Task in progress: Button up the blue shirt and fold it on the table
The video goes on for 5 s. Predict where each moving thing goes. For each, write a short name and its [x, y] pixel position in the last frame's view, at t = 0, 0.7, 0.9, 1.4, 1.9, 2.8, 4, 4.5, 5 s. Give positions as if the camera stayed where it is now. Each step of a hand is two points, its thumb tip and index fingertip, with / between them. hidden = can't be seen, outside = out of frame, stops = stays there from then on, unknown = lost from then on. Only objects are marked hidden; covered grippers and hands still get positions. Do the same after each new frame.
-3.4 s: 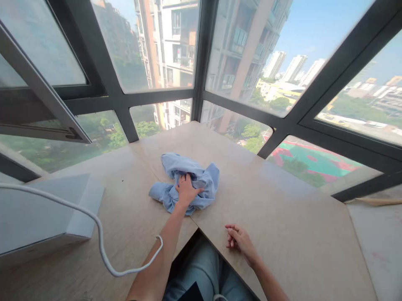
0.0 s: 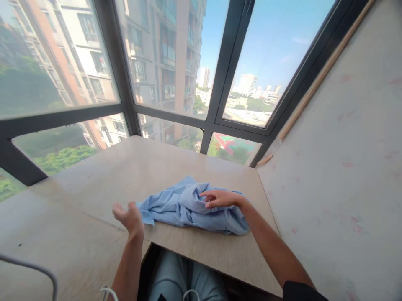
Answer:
light blue button-up shirt: [192, 209] [196, 210] [199, 217] [201, 222] [212, 225] [212, 238] [196, 238] [231, 199] [241, 178]
left hand: [139, 201]/[126, 200] [192, 212]/[193, 213] [188, 228]/[188, 230] [187, 238]/[181, 226] [228, 202]/[232, 189] [231, 183]/[228, 180] [190, 199]/[190, 198] [179, 160]/[178, 155] [164, 81]/[163, 87]
right hand: [207, 204]/[202, 196] [250, 212]/[250, 207] [245, 220]/[244, 208] [242, 224]/[238, 220] [257, 213]/[249, 203] [243, 203]/[240, 207] [216, 194]/[211, 192] [313, 154]/[327, 136] unknown

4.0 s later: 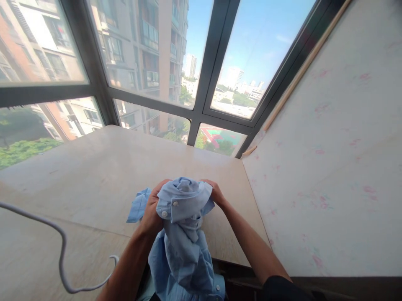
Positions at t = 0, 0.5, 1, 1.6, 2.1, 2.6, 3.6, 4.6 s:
light blue button-up shirt: [183, 230] [220, 188] [230, 166] [193, 218] [192, 217] [188, 214] [187, 219] [185, 220]
left hand: [176, 191]/[176, 191] [163, 150]/[162, 145] [138, 42]/[138, 54] [160, 160]/[152, 158] [155, 173]/[153, 175] [150, 167]/[140, 162] [164, 230]/[158, 219] [134, 224]/[129, 218]
right hand: [203, 185]/[199, 183] [296, 142]/[309, 124] unknown

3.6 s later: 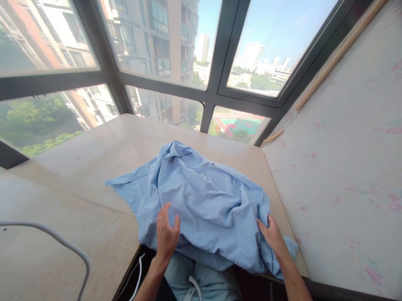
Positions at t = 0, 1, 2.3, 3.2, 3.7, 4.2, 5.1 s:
light blue button-up shirt: [201, 207] [199, 207] [201, 203] [203, 207] [199, 207] [205, 207] [208, 204]
left hand: [177, 216]/[172, 205] [149, 208]/[144, 202] [180, 186]/[179, 177] [150, 166]/[147, 161] [156, 173]/[156, 172] [186, 187]/[186, 187] [171, 162]/[165, 158]
right hand: [256, 217]/[258, 212] [219, 187]/[221, 178] [213, 178]/[211, 170] [183, 193]/[176, 187] [175, 197]/[173, 184] unknown

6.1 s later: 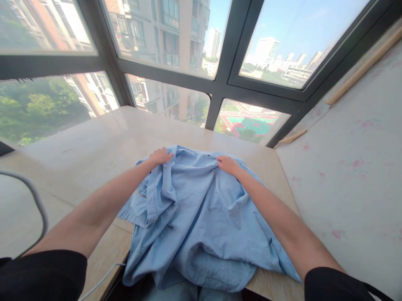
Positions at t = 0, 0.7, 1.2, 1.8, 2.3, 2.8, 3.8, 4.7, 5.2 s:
light blue button-up shirt: [204, 216] [205, 216] [206, 215] [205, 207] [193, 188] [204, 175] [188, 219] [189, 200] [197, 202]
left hand: [172, 155]/[164, 153] [175, 159]/[169, 157] [174, 159]/[170, 160] [163, 143]/[157, 144] [138, 107]/[135, 108] [96, 67]/[94, 76] [213, 132]/[209, 134] [105, 116]/[92, 113] [164, 186]/[149, 189]
right hand: [219, 163]/[216, 161] [241, 150]/[239, 149] [241, 169]/[244, 170] [249, 155]/[258, 157] [250, 151]/[257, 153] [317, 128]/[321, 131] [199, 186]/[196, 169] [227, 171]/[226, 162] unknown

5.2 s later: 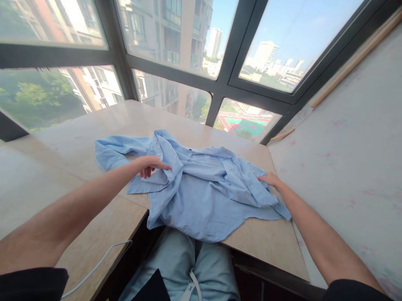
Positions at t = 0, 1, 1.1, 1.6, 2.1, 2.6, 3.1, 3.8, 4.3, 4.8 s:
light blue button-up shirt: [198, 186] [196, 183] [195, 183] [193, 180] [188, 179] [194, 194] [193, 195] [195, 186] [202, 182] [200, 182]
left hand: [170, 170]/[157, 172] [228, 178]/[220, 180] [229, 177]/[221, 180] [215, 181]/[217, 184] [197, 165]/[192, 165] [232, 198]/[231, 195] [167, 182]/[152, 169] [154, 173]/[153, 178] [186, 204]/[185, 207] [170, 173]/[157, 163]

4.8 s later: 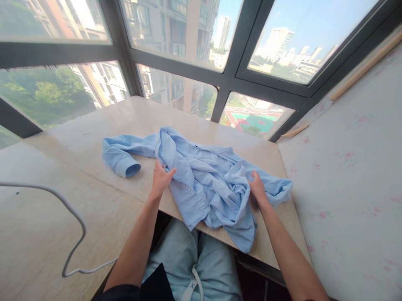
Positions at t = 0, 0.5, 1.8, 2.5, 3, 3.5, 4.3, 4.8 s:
light blue button-up shirt: [204, 180] [203, 173] [207, 188] [205, 186] [204, 189] [202, 189] [207, 184] [208, 185]
left hand: [174, 170]/[161, 160] [219, 194]/[232, 183] [183, 198]/[187, 182] [172, 164]/[161, 155] [164, 148]/[155, 143] [173, 143]/[169, 138] [186, 193]/[181, 183] [170, 229]/[164, 207]
right hand: [244, 179]/[251, 171] [237, 167]/[236, 165] [239, 205]/[237, 197] [254, 189]/[257, 183] [258, 177]/[256, 176] [283, 160]/[283, 155] [245, 205]/[253, 197] [250, 233]/[260, 227]

